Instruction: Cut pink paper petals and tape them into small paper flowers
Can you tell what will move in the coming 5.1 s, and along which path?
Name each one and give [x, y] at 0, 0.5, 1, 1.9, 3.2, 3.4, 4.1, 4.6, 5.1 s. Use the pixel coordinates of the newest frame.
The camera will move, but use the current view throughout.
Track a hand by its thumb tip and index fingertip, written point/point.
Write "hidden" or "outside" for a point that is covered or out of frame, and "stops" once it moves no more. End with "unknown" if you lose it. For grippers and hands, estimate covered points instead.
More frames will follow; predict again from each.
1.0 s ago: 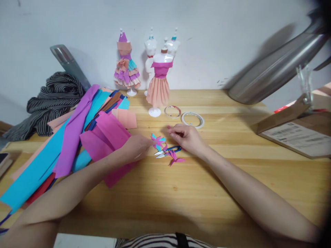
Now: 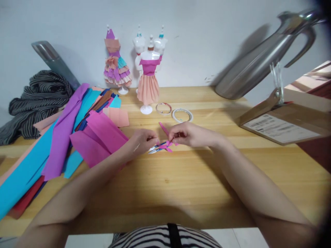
white tape roll: [182, 116] [182, 116] [181, 115] [180, 115] [161, 123] [161, 127] [154, 107] [146, 104] [155, 110]
blue thread snips: [160, 147] [160, 147] [160, 147] [160, 147] [160, 147] [160, 147] [159, 148] [170, 139] [160, 126]
large pink paper petal cluster: [167, 146] [168, 147] [171, 155] stops
left hand: [158, 140]/[154, 146] [159, 151]/[162, 149] [167, 156]/[163, 158] [163, 149]/[170, 146] [153, 131]/[153, 137] [157, 132]/[151, 135] [141, 114]/[135, 119] [141, 114]/[135, 118] [147, 122]/[142, 124]
right hand: [172, 141]/[171, 145] [174, 134]/[173, 139] [179, 112]/[177, 113] [189, 121]/[186, 123] [165, 127]/[159, 128] [164, 127]/[162, 125] [166, 147]/[167, 146] [181, 139]/[177, 141] [160, 119]/[158, 135]

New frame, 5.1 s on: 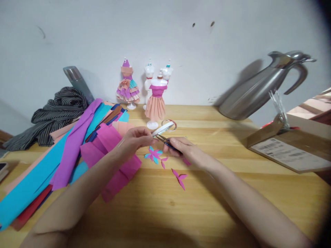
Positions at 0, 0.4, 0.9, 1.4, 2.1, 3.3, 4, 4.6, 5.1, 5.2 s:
white tape roll: [163, 128] [161, 128] [167, 140] [159, 138] [156, 138] [158, 137] [164, 134] [144, 108] [154, 115] [156, 117]
blue thread snips: [168, 143] [175, 145] [179, 143] [173, 147] [172, 147] [180, 136] [183, 129] [204, 118] [175, 137] [175, 137]
left hand: [155, 139]/[151, 140] [156, 139]/[150, 141] [165, 153]/[159, 154] [157, 151]/[158, 156] [156, 152]/[155, 158] [156, 147]/[155, 154] [151, 144]/[151, 148] [130, 122]/[126, 127] [139, 129]/[135, 134] [140, 130]/[137, 135]
right hand: [168, 137]/[165, 152] [165, 150]/[177, 152] [176, 146]/[165, 146] [171, 150]/[170, 149] [170, 150]/[168, 149] [172, 143]/[170, 137] [180, 133]/[187, 137] [202, 113]/[197, 119] [173, 130]/[170, 140] [173, 131]/[170, 140]

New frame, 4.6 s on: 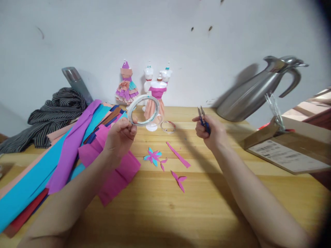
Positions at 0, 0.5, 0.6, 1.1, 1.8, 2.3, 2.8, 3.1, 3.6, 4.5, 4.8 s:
white tape roll: [144, 110] [154, 118] [156, 119] [160, 125] [155, 121] [171, 141] [170, 137] [162, 129] [164, 130] [160, 132] [163, 136]
blue thread snips: [204, 121] [174, 139] [175, 139] [171, 143] [182, 132] [200, 137] [200, 134] [179, 148] [170, 148] [178, 146] [192, 139]
left hand: [130, 124]/[126, 129] [139, 131]/[135, 136] [140, 132]/[137, 137] [145, 135]/[140, 140] [141, 131]/[137, 136] [155, 146]/[151, 149] [159, 146]/[156, 148] [158, 144]/[154, 146] [160, 145]/[156, 149] [158, 143]/[154, 145] [160, 147]/[155, 150]
right hand: [201, 115]/[196, 121] [173, 132]/[169, 142] [172, 133]/[169, 142] [169, 139]/[170, 146] [180, 126]/[179, 134] [186, 143]/[183, 132] [201, 128]/[187, 127] [178, 141]/[174, 152] [166, 140]/[165, 152] [175, 145]/[183, 152] [190, 141]/[192, 140]

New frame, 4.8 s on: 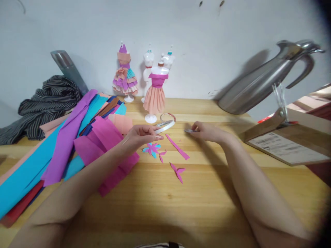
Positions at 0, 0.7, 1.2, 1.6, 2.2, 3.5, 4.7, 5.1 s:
white tape roll: [163, 127] [171, 133] [174, 133] [181, 135] [190, 137] [182, 138] stops
blue thread snips: [191, 131] [199, 140] [199, 140] [202, 131] [202, 126] [158, 140] [183, 136] [188, 140]
left hand: [160, 138]/[154, 141] [160, 145]/[155, 147] [163, 147]/[159, 148] unknown
right hand: [189, 133]/[192, 132] [188, 133]/[178, 125] [198, 130]/[194, 128] [201, 135]/[202, 136] [200, 132]/[194, 131] [160, 138]/[162, 149] [180, 142]/[184, 142] [182, 141]/[187, 140]

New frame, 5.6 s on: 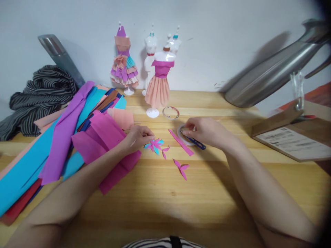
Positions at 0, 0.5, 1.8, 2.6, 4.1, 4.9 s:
left hand: [156, 139]/[152, 142] [160, 141]/[158, 144] [153, 145]/[150, 149] [151, 145]/[150, 148] [154, 139]/[151, 139] [157, 137]/[153, 137]
right hand: [183, 133]/[187, 133] [164, 139]/[163, 143] [164, 142]/[163, 146] [163, 143]/[161, 147] [157, 144]/[158, 145] [157, 147]/[159, 150]

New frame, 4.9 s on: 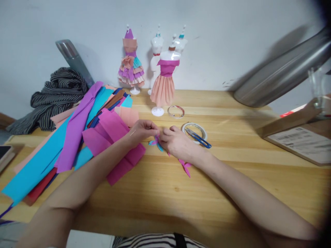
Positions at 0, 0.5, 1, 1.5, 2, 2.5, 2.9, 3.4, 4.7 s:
left hand: [161, 133]/[158, 133] [161, 127]/[159, 130] [161, 127]/[159, 129] [154, 144]/[155, 149] [158, 136]/[155, 137] [158, 141]/[154, 140] [154, 142]/[156, 142] [157, 141]/[156, 143] [158, 143]/[159, 149]

